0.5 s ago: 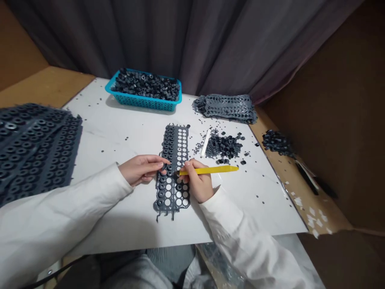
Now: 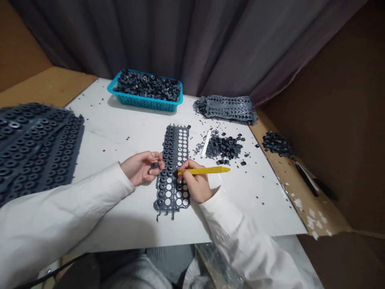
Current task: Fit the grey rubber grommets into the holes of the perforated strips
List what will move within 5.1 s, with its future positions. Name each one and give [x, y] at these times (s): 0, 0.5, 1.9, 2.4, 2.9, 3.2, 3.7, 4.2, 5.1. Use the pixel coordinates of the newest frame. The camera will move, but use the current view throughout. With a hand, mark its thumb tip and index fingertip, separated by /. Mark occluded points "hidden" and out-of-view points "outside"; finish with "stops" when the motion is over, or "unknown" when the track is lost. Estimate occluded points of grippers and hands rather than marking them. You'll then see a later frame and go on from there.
yellow pick tool: [204, 171] [200, 170] [199, 162] [198, 157] [199, 154] [200, 152] [197, 153] [210, 155] [199, 156]
handful of grey rubber grommets: [155, 165] hidden [153, 139] [165, 161] [159, 132] [166, 152] [158, 128] [151, 103] hidden
left hand: [158, 162]/[160, 159] [171, 174]/[175, 172] [167, 144]/[165, 145] [170, 164]/[173, 164] [172, 139]/[170, 140] [172, 158]/[174, 158] [173, 156]/[171, 161] [162, 108]/[161, 109] [175, 82]/[173, 82]
right hand: [184, 172]/[181, 173] [181, 171]/[181, 176] [182, 164]/[182, 169] [181, 159]/[182, 163] [182, 156]/[182, 162] [183, 154]/[183, 159] [181, 154]/[182, 159] [192, 150]/[189, 151] [186, 152]/[184, 153]

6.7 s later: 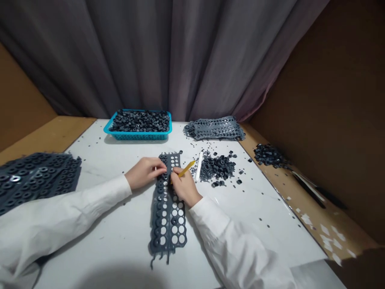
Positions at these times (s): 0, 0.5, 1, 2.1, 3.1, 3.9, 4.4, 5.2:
yellow pick tool: [183, 171] [185, 166] [184, 164] [188, 162] [185, 159] [182, 156] [185, 155] [187, 152]
handful of grey rubber grommets: hidden hidden hidden [149, 155] [156, 151] [160, 155] [162, 157] [157, 145]
left hand: [166, 169]/[165, 172] [164, 176]/[167, 175] [161, 156]/[161, 159] [161, 155]/[162, 156] [165, 152]/[164, 154] [169, 163]/[169, 166] [167, 161]/[169, 161] [166, 147]/[165, 148]
right hand: [174, 173]/[178, 181] [173, 169]/[175, 175] [173, 168]/[176, 175] [175, 164]/[174, 169] [173, 162]/[174, 168] [172, 159]/[174, 164] [175, 157]/[174, 161] [175, 154]/[175, 158]

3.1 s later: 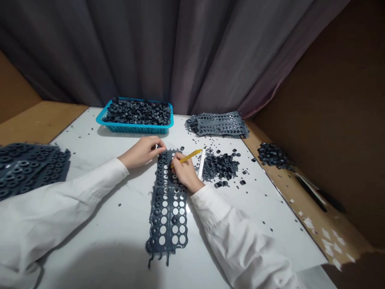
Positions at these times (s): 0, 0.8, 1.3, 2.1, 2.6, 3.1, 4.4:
yellow pick tool: [187, 157] [183, 154] [187, 153] [190, 150] [186, 148] stops
handful of grey rubber grommets: [155, 147] [159, 151] [162, 153] [156, 140] hidden hidden [154, 111]
left hand: [165, 148]/[165, 151] [169, 160]/[169, 163] [168, 158]/[169, 158] [166, 143]/[165, 144] [167, 153]/[167, 153] [166, 154]/[166, 153] [162, 115]/[160, 115]
right hand: [174, 160]/[175, 166] [173, 156]/[175, 162] [175, 154]/[174, 158] [177, 151]/[176, 155] stops

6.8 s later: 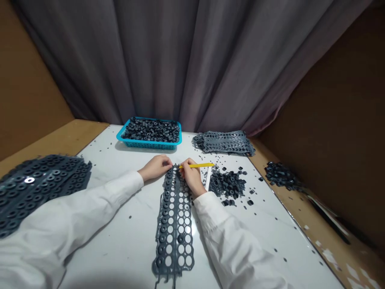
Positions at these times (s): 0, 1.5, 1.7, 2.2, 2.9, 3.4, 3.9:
handful of grey rubber grommets: hidden hidden hidden [163, 157] hidden hidden [154, 149]
left hand: [172, 166]/[172, 167] [172, 162]/[170, 165] [169, 150]/[168, 150] [162, 155]/[169, 155] [172, 167]/[171, 170] [171, 170]/[173, 170] [165, 153]/[165, 154]

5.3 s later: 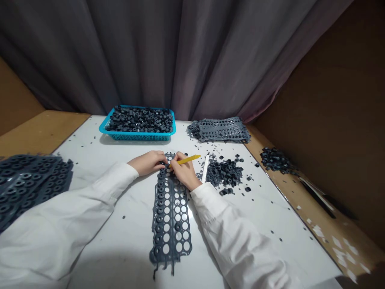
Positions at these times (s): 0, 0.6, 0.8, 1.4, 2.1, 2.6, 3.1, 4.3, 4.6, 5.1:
yellow pick tool: [186, 160] [189, 160] [192, 156] [188, 159] [187, 158] [182, 160] [186, 159] [180, 161] [182, 161] [196, 186]
handful of grey rubber grommets: hidden [161, 151] [160, 153] [157, 153] hidden hidden hidden hidden [146, 146] [160, 164]
left hand: [165, 165]/[167, 166] [163, 149]/[163, 152] [162, 149]/[164, 153] [158, 144]/[158, 150] [165, 165]/[165, 166] [165, 167]/[165, 168] [164, 167]/[163, 167] [165, 171]/[167, 174] [160, 152]/[158, 151] [167, 160]/[166, 165]
right hand: [173, 161]/[174, 165] [175, 160]/[176, 163] [176, 157]/[178, 160] [174, 153]/[173, 155] [174, 160]/[175, 165] [172, 162]/[174, 167] [173, 163]/[175, 167] [170, 165]/[173, 170] [172, 164]/[174, 169] [175, 180]/[172, 183]

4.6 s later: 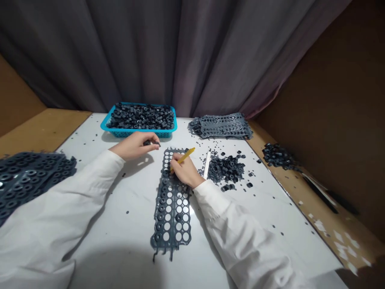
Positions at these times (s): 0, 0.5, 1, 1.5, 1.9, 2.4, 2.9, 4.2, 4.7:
yellow pick tool: [184, 157] [198, 182] [182, 268] [198, 169] [192, 169] [186, 169] [196, 174] stops
handful of grey rubber grommets: [148, 143] [162, 160] [158, 156] [163, 163] [162, 166] [162, 164] [161, 161] [168, 148] [158, 138]
left hand: [162, 149]/[160, 148] [169, 156]/[168, 161] [166, 154]/[165, 157] [166, 169]/[171, 167] [165, 174]/[169, 172] [166, 174]/[168, 175] [166, 170]/[166, 168] [168, 150]/[168, 147] [165, 131]/[164, 132]
right hand: [174, 160]/[176, 165] [177, 175]/[175, 179] [173, 244]/[170, 254] [185, 169]/[181, 172] [180, 169]/[177, 173] [178, 170]/[177, 176] [182, 174]/[180, 179] [182, 173]/[179, 177] [185, 170]/[181, 175]

